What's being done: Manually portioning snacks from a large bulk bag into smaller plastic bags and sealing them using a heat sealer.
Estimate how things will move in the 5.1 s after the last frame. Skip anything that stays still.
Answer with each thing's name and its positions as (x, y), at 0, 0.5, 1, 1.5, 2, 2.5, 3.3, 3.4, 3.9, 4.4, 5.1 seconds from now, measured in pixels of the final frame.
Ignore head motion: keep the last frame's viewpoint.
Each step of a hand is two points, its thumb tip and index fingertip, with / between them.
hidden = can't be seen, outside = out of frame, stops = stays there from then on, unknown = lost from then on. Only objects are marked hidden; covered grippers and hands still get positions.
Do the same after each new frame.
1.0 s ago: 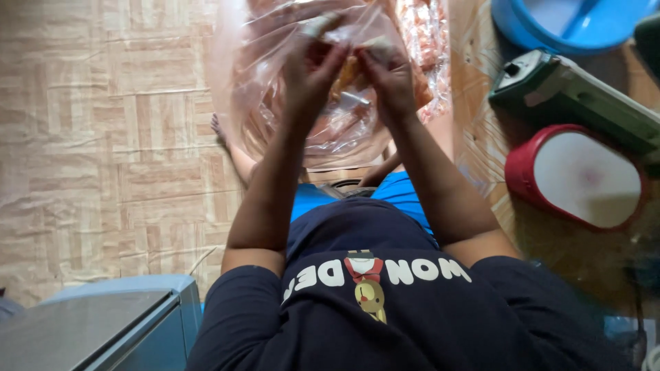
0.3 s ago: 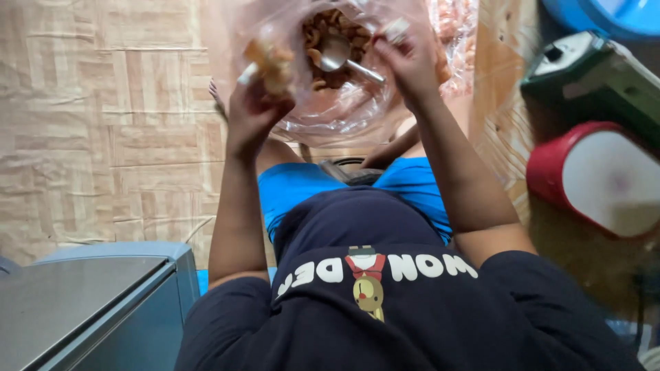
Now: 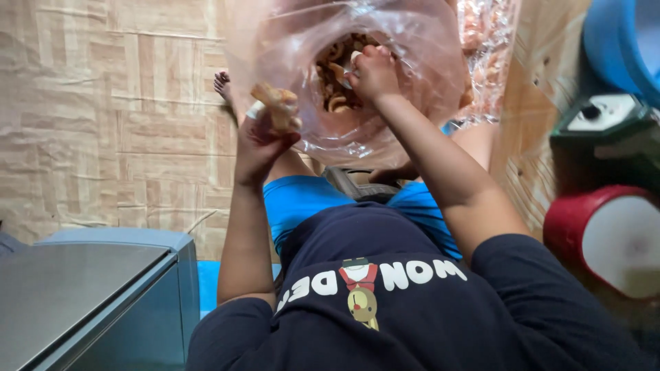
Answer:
small clear plastic bag of snacks: (276, 105) (286, 96) (328, 100) (330, 131) (337, 149) (313, 152) (333, 119) (331, 122) (456, 86) outside outside
long golden snack chip: (341, 74) (357, 65) (358, 97) (328, 139) hidden hidden hidden hidden hidden hidden hidden
left hand: (297, 140)/(284, 101) (299, 130)/(284, 91) (321, 147)/(314, 108) (335, 155)/(324, 119) (337, 175)/(335, 138) (317, 181)/(309, 142) (329, 159)/(324, 125) (336, 162)/(328, 121) (445, 111)/(443, 55) outside outside
right hand: (349, 75)/(356, 68) (380, 72)/(378, 60) (378, 91)/(372, 76) (339, 147)/(343, 135) (342, 146)/(343, 129) (323, 78)/(321, 78) (414, 68)/(413, 51) (401, 67)/(404, 59) (506, 119)/(494, 77) outside outside

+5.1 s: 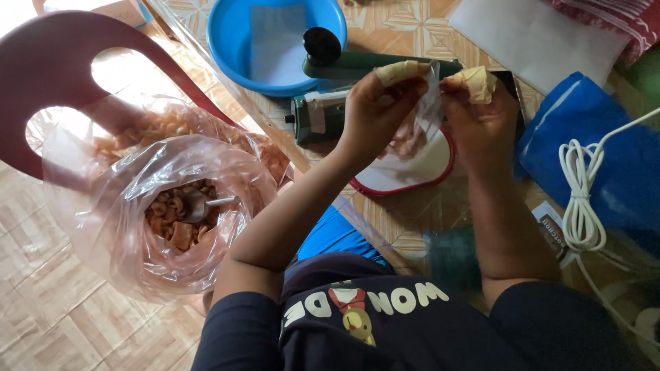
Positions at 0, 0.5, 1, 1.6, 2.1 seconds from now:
small clear plastic bag of snacks: (415, 124) (364, 125) (327, 119) (385, 125) (385, 122)
green heat sealer: (351, 98) (351, 98) (351, 98) (377, 84) (371, 84)
left hand: (419, 95)/(420, 72) (308, 97)/(297, 76) (270, 92)/(266, 76) (341, 66)/(357, 61) (354, 48)/(346, 40)
right hand: (443, 98)/(450, 82) (375, 72)/(377, 68) (309, 18)/(317, 18) (397, 61)/(395, 66) (388, 49)/(394, 48)

